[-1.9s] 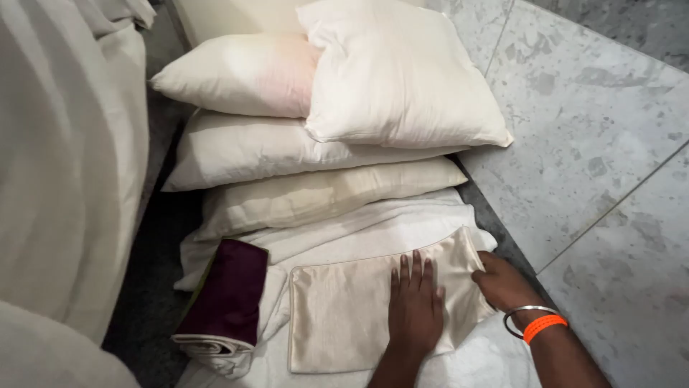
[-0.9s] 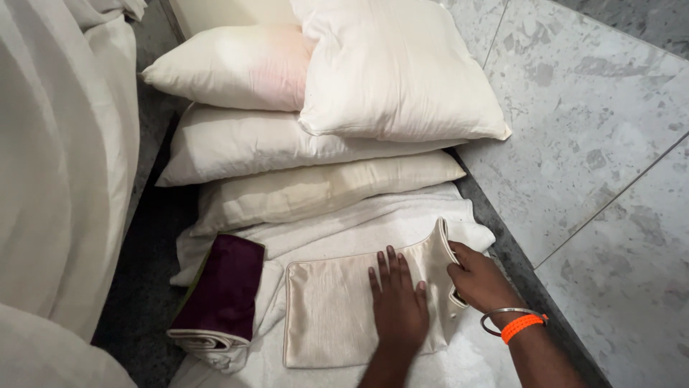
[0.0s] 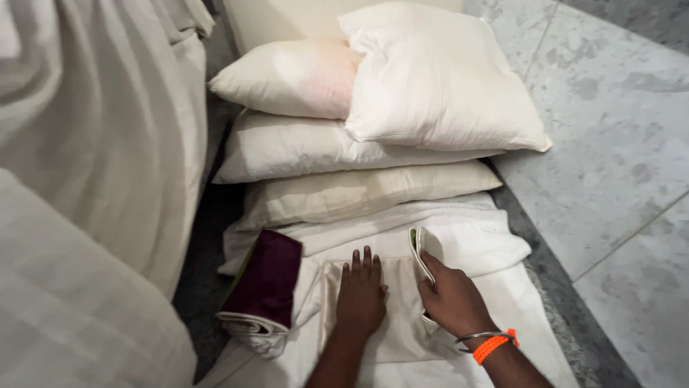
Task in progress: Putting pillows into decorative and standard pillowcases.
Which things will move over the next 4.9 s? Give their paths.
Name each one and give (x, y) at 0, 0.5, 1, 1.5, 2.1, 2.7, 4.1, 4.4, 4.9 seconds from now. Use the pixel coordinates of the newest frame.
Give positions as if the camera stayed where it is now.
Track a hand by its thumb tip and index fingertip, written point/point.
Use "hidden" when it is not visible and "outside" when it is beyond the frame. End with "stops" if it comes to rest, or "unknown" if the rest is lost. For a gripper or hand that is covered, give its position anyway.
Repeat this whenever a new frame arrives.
cream satin cushion cover: (390, 305) (369, 299) (367, 303) (362, 301) (369, 298) (368, 299) (364, 304) (369, 302) (370, 302)
left hand: (385, 286)/(373, 257) (320, 295)/(308, 279) (323, 296)/(315, 283) (318, 282)/(314, 278) (334, 295)/(316, 264) (327, 294)/(315, 279) (356, 297)/(333, 262) (349, 306)/(310, 278) (344, 306)/(308, 299)
right hand: (424, 283)/(422, 251) (361, 295)/(363, 266) (319, 306)/(326, 280) (320, 315)/(315, 284) (359, 307)/(375, 274) (345, 298)/(357, 265) (377, 309)/(384, 273) (403, 321)/(415, 289) (409, 302)/(420, 303)

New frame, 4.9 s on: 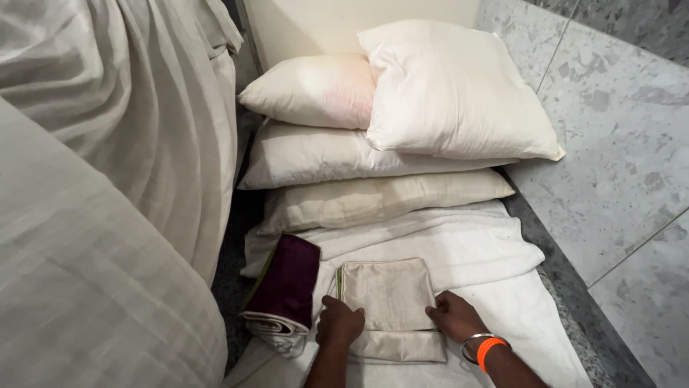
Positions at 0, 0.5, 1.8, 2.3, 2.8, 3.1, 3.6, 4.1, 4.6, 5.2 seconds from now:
cream satin cushion cover: (389, 308) (414, 312) (417, 330) (421, 320) (424, 295) (423, 292) (427, 294) (416, 293) (422, 297) (427, 299)
left hand: (363, 311)/(329, 304) (380, 314)/(364, 310) (375, 372)/(383, 351) (379, 346)/(377, 322) (384, 282)/(376, 283) (381, 269)/(372, 275) (388, 271)/(368, 266) (414, 292)/(399, 264) (408, 288)/(383, 255) (396, 290)/(365, 287)
right hand: (427, 309)/(438, 311) (458, 308)/(463, 307) (476, 384)/(451, 351) (477, 346)/(462, 326) (468, 288)/(482, 296) (462, 280)/(472, 284) (465, 283)/(473, 277) (423, 301)/(426, 270) (436, 288)/(462, 254) (456, 292)/(471, 307)

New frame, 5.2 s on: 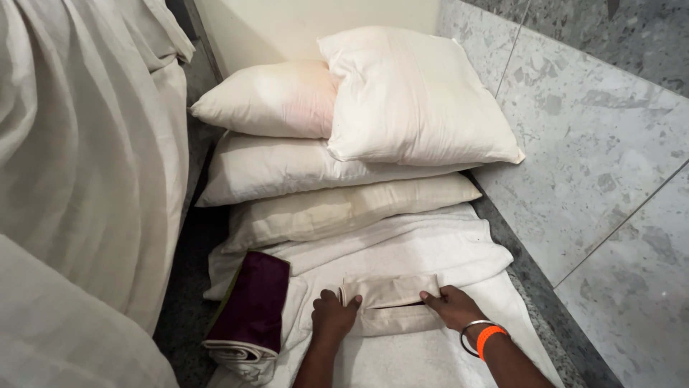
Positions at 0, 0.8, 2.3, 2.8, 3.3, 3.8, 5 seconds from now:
cream satin cushion cover: (393, 304) (398, 294) (319, 285) (236, 291) (241, 298) (240, 285) (243, 284)
folded purple and green cushion covers: (251, 307) (251, 307) (251, 307) (251, 307) (251, 307) (251, 307) (238, 346)
left hand: (360, 298)/(330, 297) (367, 285)/(347, 289) (312, 315)/(287, 284) (231, 316)/(210, 301) (232, 305)/(205, 291) (234, 290)/(220, 276) (249, 287)/(230, 295)
right hand: (420, 295)/(437, 308) (429, 271)/(432, 281) (333, 287)/(347, 238) (248, 285)/(279, 245) (241, 310)/(264, 296) (232, 307)/(253, 288) (224, 306)/(248, 285)

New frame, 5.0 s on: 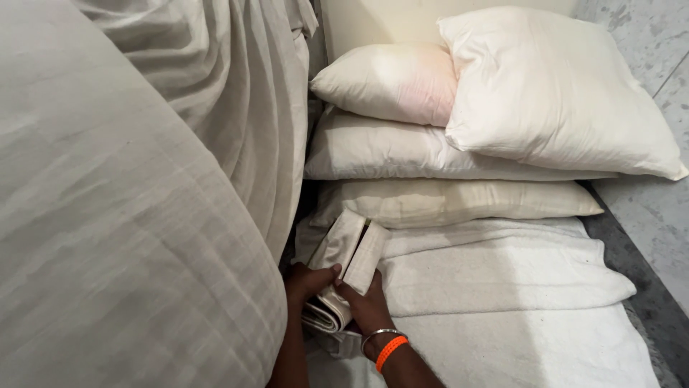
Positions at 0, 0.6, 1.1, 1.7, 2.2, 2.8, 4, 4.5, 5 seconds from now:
cream satin cushion cover: (346, 264) (361, 257) (396, 252) (547, 261) (596, 311) (588, 319) stops
folded purple and green cushion covers: (329, 321) (339, 273) (372, 255) (513, 268) (559, 313) stops
square white pillow: (552, 97) (552, 97) (552, 97) (552, 97) (552, 97) (552, 97) (574, 82) (498, 199) (446, 309)
left hand: (340, 267)/(317, 270) (355, 256)/(351, 254) (387, 252)/(368, 244) (388, 346)/(369, 299) (349, 306)/(344, 285) (461, 226)/(435, 202) (426, 193)/(411, 189) (367, 188)/(398, 193) (387, 272)/(362, 251)
right hand: (337, 282)/(354, 267) (354, 268)/(372, 250) (397, 254)/(412, 243) (547, 266)/(550, 246) (589, 314)/(587, 305) (547, 216)/(616, 163) (598, 91)/(599, 58) (490, 254)/(465, 228) (420, 360)/(411, 333)

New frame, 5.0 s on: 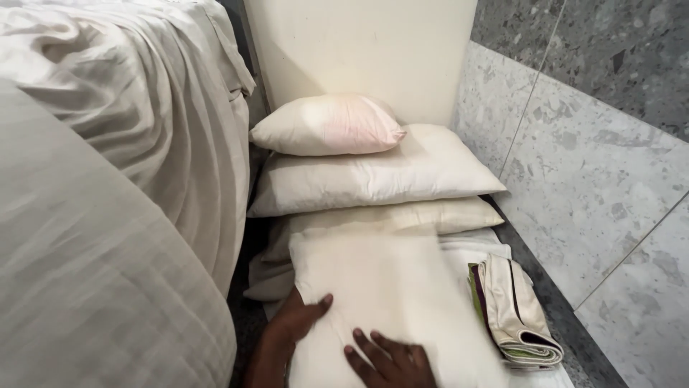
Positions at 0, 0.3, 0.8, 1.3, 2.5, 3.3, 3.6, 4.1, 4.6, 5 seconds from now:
left hand: (329, 292)/(307, 276) (330, 336)/(301, 335) (353, 285)/(331, 262) (372, 304)/(351, 278) (370, 303)/(349, 278) (389, 277)/(379, 256) (344, 274)/(321, 263) (328, 270)/(311, 260) (372, 297)/(351, 272) (327, 302)/(298, 296)
right hand: (362, 370)/(351, 345) outside/(340, 383) (357, 317)/(355, 283) (399, 301)/(414, 272) (422, 269)/(435, 260) (391, 316)/(389, 285) (389, 311)/(385, 281) (403, 303)/(414, 271) (395, 314)/(397, 279) (428, 309)/(443, 287)

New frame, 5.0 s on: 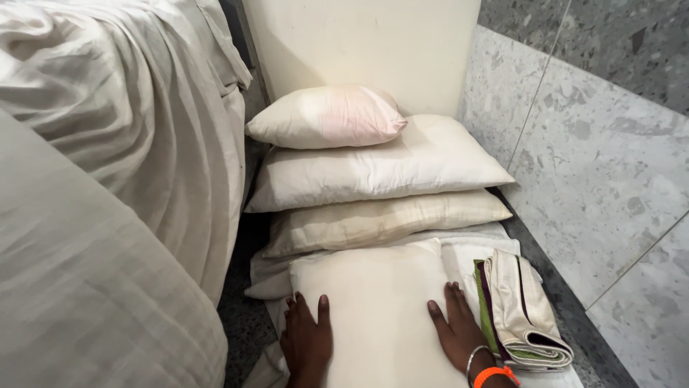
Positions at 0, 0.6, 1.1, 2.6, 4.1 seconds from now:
square white pillow: (379, 323) (380, 329) (382, 299) (390, 329) (393, 319)
left hand: (326, 299)/(296, 292) (328, 315)/(290, 326) (322, 268)/(310, 269) (367, 332)/(320, 301) (410, 325)/(377, 284)
right hand: (431, 307)/(448, 284) (435, 327)/(464, 310) (444, 292)/(451, 276) (428, 330)/(440, 295) (536, 294)/(542, 293)

